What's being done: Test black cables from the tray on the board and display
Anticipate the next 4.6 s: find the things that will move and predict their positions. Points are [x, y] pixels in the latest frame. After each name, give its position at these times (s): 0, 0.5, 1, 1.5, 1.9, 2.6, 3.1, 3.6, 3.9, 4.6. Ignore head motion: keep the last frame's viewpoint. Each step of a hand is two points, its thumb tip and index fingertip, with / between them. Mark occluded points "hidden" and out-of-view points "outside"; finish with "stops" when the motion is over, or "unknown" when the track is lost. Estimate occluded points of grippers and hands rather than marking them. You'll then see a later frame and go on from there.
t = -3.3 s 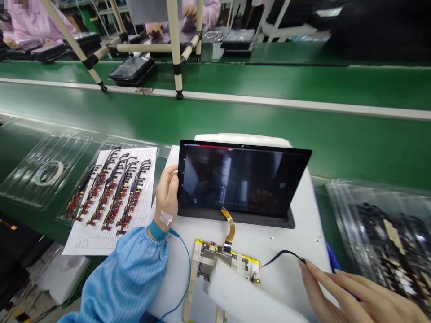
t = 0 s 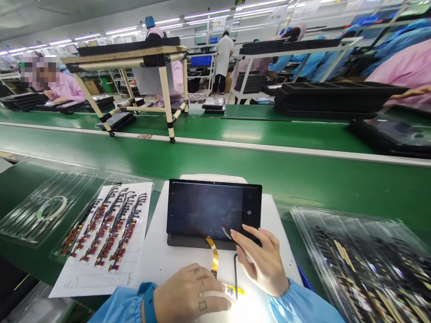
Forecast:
white foam block: [239, 313] [241, 314] [240, 316] [241, 322] [241, 322] [237, 322] [237, 320] outside outside outside
left hand: [225, 319]/[228, 306] outside/[227, 302] outside/[227, 303] outside/[227, 301] outside/[227, 302] outside/[227, 308] outside/[227, 308] outside/[226, 310] outside/[227, 305] [226, 322]/[233, 322]
right hand: [241, 241]/[232, 236] [231, 245]/[223, 242] [227, 246]/[218, 240] [227, 246]/[218, 239] [226, 245]/[215, 237] [250, 246]/[238, 234] [249, 251]/[247, 230] [248, 257]/[239, 243] [264, 252]/[251, 242] outside/[291, 300]

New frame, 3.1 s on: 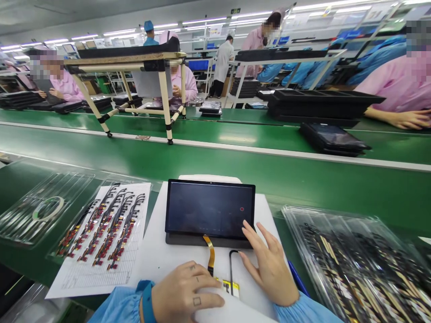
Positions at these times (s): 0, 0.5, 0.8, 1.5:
white foam block: [232, 310] [238, 316] [240, 321] [284, 309]
left hand: outside/[223, 302] outside/[222, 303] outside/[222, 298] [222, 313]/[228, 313]
right hand: [243, 248]/[242, 227] [242, 253]/[234, 240] [257, 248]/[245, 239] outside/[281, 291]

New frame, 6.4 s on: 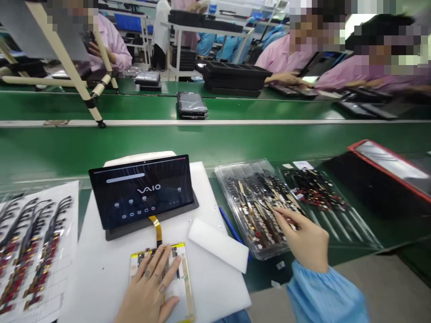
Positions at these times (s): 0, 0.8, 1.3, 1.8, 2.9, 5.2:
black flex cable: hidden [259, 213] [182, 240] [181, 241] [179, 242] [176, 237]
left hand: [176, 285]/[183, 257] [174, 288]/[184, 260] [168, 285]/[182, 272] [162, 285]/[175, 271] [165, 286]/[179, 272] [157, 289]/[169, 257]

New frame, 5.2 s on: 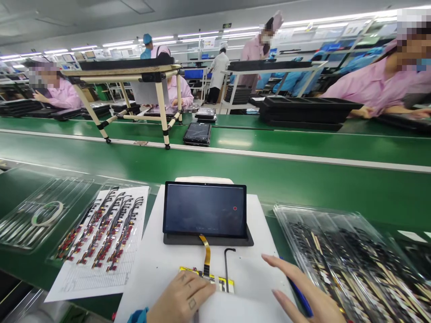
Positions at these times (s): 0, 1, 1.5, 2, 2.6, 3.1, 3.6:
left hand: [206, 315]/[218, 286] [205, 305]/[214, 286] [208, 315]/[213, 285] [204, 305]/[215, 284] outside/[215, 285] [202, 317]/[216, 282] [204, 314]/[218, 287]
right hand: [274, 291]/[265, 259] [242, 222]/[235, 207] [247, 215]/[253, 197] [240, 215]/[240, 194] [242, 254]/[238, 252] [237, 247]/[233, 250] [252, 257]/[246, 256]

